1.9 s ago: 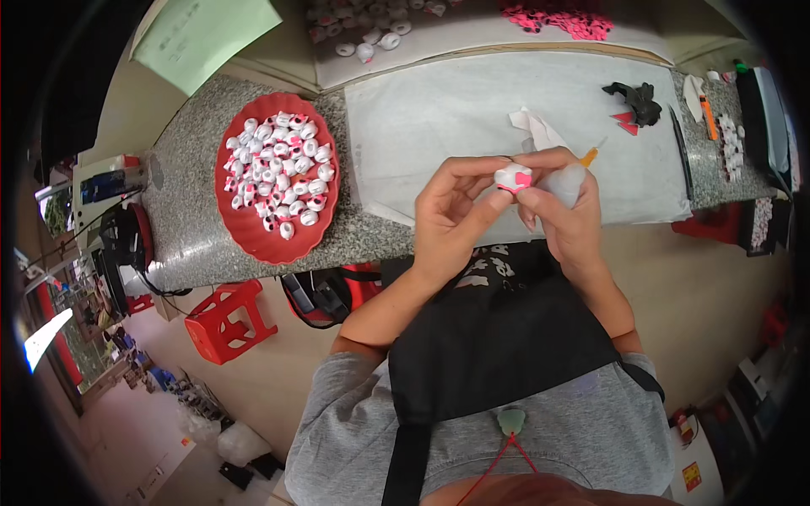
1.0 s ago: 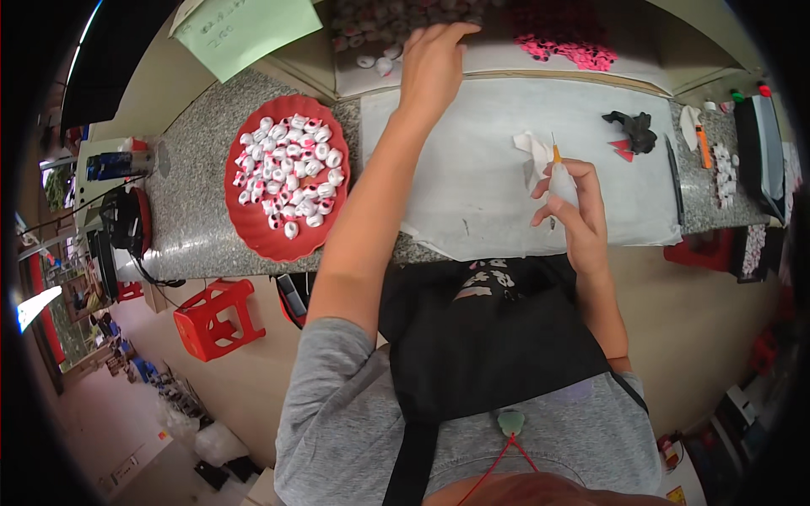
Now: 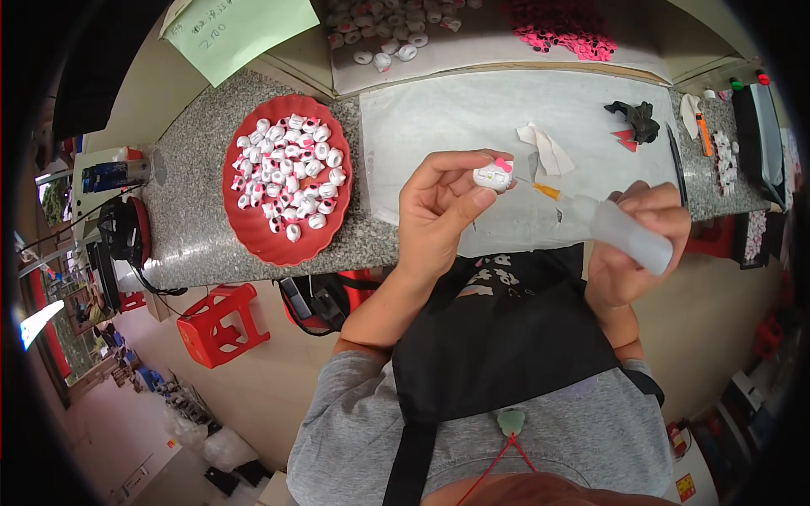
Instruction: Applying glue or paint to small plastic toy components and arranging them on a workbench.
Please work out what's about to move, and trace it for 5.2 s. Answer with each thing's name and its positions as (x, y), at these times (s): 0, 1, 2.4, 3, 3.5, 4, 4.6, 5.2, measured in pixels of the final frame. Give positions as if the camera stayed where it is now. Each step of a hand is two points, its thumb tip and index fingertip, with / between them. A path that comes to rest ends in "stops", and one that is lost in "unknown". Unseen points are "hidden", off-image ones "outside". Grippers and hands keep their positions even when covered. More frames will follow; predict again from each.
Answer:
translucent glue bottle with orange needle tip: (620, 231) (594, 271) (604, 278) (601, 276) (588, 273) (612, 189) (563, 50) (606, 191)
white toy cat head with pink bow: (494, 175) (507, 181) (520, 191) (516, 189) (515, 188) (448, 155) (434, 150) (516, 166)
left hand: (490, 194)/(486, 158) (507, 202)/(494, 154) (517, 213)/(507, 163) (515, 212)/(506, 165) (515, 212)/(510, 171) (452, 174)/(432, 135) (435, 167)/(418, 132) (514, 185)/(512, 150)
right hand: (608, 251)/(642, 218) (563, 287)/(616, 267) (573, 293)/(625, 273) (572, 289)/(621, 270) (558, 289)/(608, 266) (588, 193)/(624, 173) (551, 51)/(559, 42) (558, 195)/(563, 187)

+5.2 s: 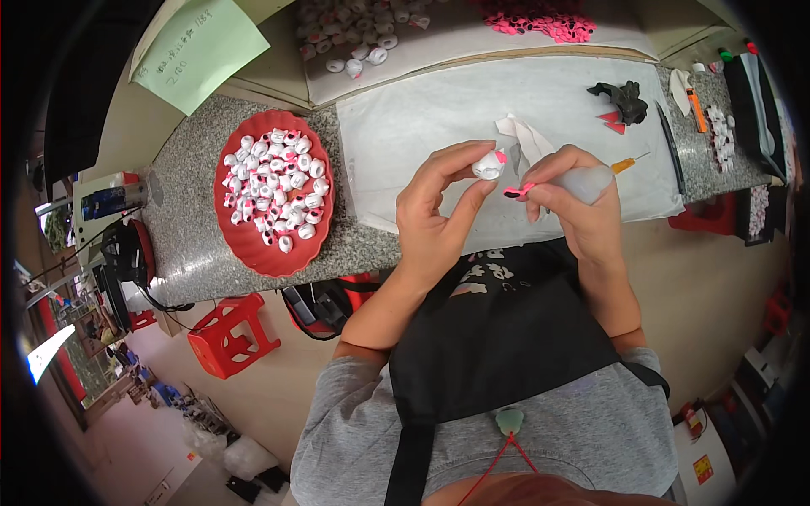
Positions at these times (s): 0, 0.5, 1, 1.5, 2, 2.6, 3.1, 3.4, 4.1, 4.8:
translucent glue bottle with orange needle tip: (586, 182) (571, 181) (558, 188) (556, 204) (558, 207) (558, 206) (556, 201) (556, 195) (494, 196) (528, 181)
white toy cat head with pink bow: (489, 164) (502, 172) (493, 180) (501, 201) (502, 205) (500, 201) (497, 192) (496, 189) (444, 206) (323, 199)
tiny pink toy sunglasses: (518, 192) (508, 183) (490, 192) (498, 212) (498, 212) (499, 213) (493, 204) (493, 202) (452, 214) hidden
left hand: (489, 184)/(483, 148) (499, 191)/(496, 158) (492, 201)/(485, 167) (492, 219)/(491, 187) (491, 222)/(491, 192) (490, 219)/(490, 185) (489, 209)/(487, 177) (488, 205)/(485, 173) (433, 221)/(426, 199) (322, 206)/(319, 194)
right hand: (534, 191)/(540, 182) (526, 186)/(531, 177) (513, 196)/(522, 169) (508, 213)/(504, 179) (510, 218)/(506, 185) (509, 217)/(505, 182) (509, 206)/(499, 173) (510, 204)/(500, 172) (462, 213)/(447, 179) (491, 194)/(480, 169)

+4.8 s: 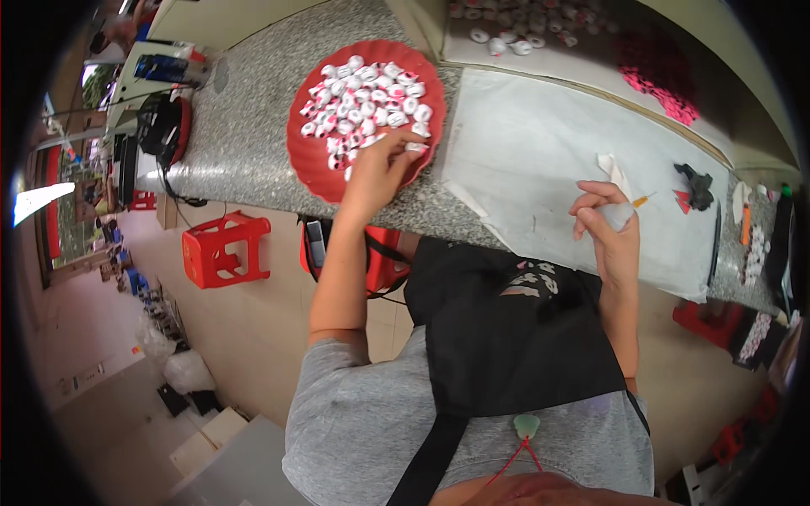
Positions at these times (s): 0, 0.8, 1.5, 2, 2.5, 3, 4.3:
translucent glue bottle with orange needle tip: (616, 214) (665, 241) (685, 275) (643, 294) (639, 296) (641, 295) (670, 212)
white toy cat head with pink bow: hidden hidden (581, 187) (580, 199) (582, 200) (583, 204) (540, 153)
left hand: (412, 153)/(413, 141) (568, 44)/(574, 37) (578, 202)/(583, 161) (579, 219)/(575, 172) (580, 220)/(578, 175) (582, 223)/(580, 179) (542, 177)/(534, 139)
right hand: (583, 211)/(580, 186) (661, 249)/(663, 225) (673, 278)/(702, 263) (607, 302)/(661, 292) (595, 304)/(657, 294) (600, 301)/(659, 293) (651, 212)/(676, 196)

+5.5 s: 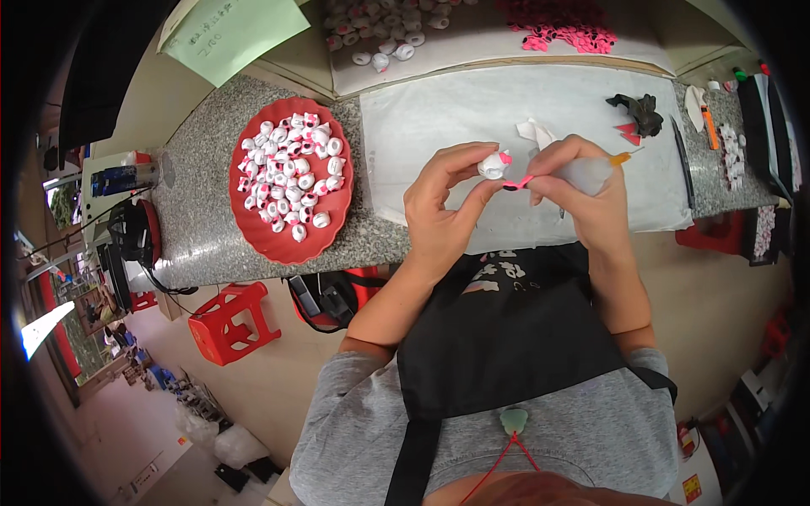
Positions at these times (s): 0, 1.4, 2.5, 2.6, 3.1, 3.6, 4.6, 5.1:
translucent glue bottle with orange needle tip: (585, 173) (564, 202) (561, 196) (558, 195) (557, 191) (568, 157) (641, 211) (599, 265)
white toy cat head with pink bow: (494, 164) (516, 203) (511, 191) (508, 185) (509, 188) (449, 129) stops
white toy cat head with pink bow: hidden hidden hidden hidden hidden hidden (492, 158) (502, 178)
tiny pink toy sunglasses: (516, 185) (517, 215) (509, 202) (507, 196) (510, 197) hidden hidden hidden
left hand: (492, 183)/(481, 146) (503, 218)/(506, 192) (502, 207)/(501, 177) (501, 205)/(499, 175) (504, 201)/(501, 174) (460, 138)/(454, 120) (494, 178)/(475, 126) (506, 203)/(491, 155)
right hand: (540, 180)/(547, 170) (517, 222)/(512, 185) (519, 207)/(511, 174) (516, 205)/(508, 172) (517, 202)/(509, 170) (533, 166)/(543, 115) (633, 224)/(657, 191) (562, 277)/(618, 257)

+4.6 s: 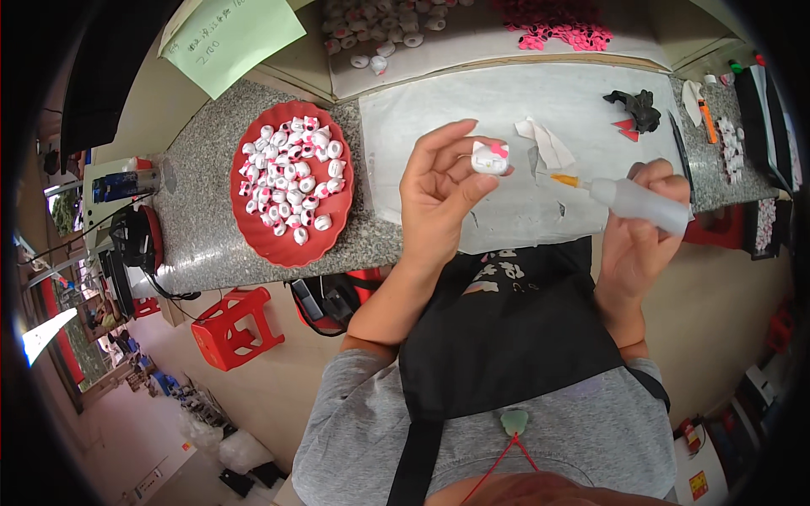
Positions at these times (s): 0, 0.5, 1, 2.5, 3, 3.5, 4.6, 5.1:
translucent glue bottle with orange needle tip: (639, 205) (599, 259) (599, 259) (608, 153) (548, 37) (589, 125) (575, 191) (566, 202)
white toy cat head with pink bow: (490, 157) (500, 177) hidden (449, 151) (427, 151) (462, 154) (506, 186) (517, 202)
tiny pink toy sunglasses: hidden hidden hidden hidden hidden (552, 122) (511, 195) (517, 211)
left hand: (492, 177)/(473, 126) (505, 201)/(489, 154) unknown
right hand: (632, 218)/(655, 185) (562, 273)/(617, 251) (565, 272)/(618, 253) (587, 160)/(614, 142) (546, 42)/(549, 28) (559, 124)/(557, 119) (528, 200)/(538, 182) (522, 217)/(520, 181)

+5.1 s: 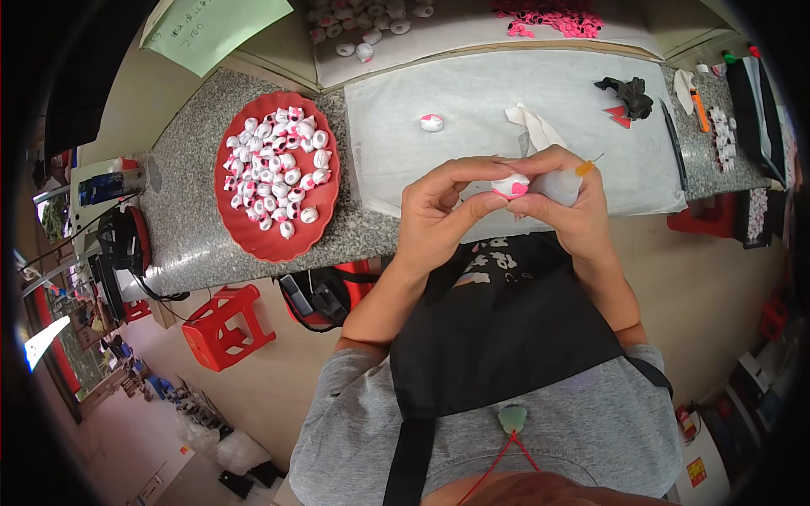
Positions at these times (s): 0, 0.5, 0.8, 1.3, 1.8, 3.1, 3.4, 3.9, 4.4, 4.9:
translucent glue bottle with orange needle tip: (559, 186) (561, 187) (561, 190) (560, 185) (557, 136) (607, 149) (591, 150) (646, 164) (592, 243) (593, 239)
white toy cat head with pink bow: (510, 186) (511, 190) (508, 190) (502, 183) (471, 160) (397, 103) (389, 84) stops
white toy cat head with pink bow: (364, 52) (364, 52) (364, 52) (364, 52) (364, 52) (364, 52) (369, 50) (464, 118) (488, 154) (488, 154)
tiny pink toy sunglasses: (508, 197) (510, 199) (512, 199) (509, 193) (490, 167) hidden (395, 92) hidden hidden hidden
crumpled white tissue: (534, 126) (534, 126) (534, 126) (534, 126) (519, 118) (529, 146) stops
left hand: (499, 202)/(503, 170) (502, 204)/(503, 177) (503, 202)/(503, 173) (504, 197)/(502, 166) (484, 170)/(478, 146) (412, 108)/(403, 92) (374, 55)/(359, 44) (462, 137)/(446, 97) (491, 179)/(474, 130) (490, 179)/(475, 131)
right hand: (514, 203)/(511, 166) (515, 207)/(511, 172) (515, 208)/(511, 170) (516, 197)/(510, 164) (533, 139)/(533, 121) (582, 144)/(592, 112) (583, 159)/(588, 127) (640, 180)/(656, 149) (555, 255)/(611, 230) (547, 257)/(609, 229)

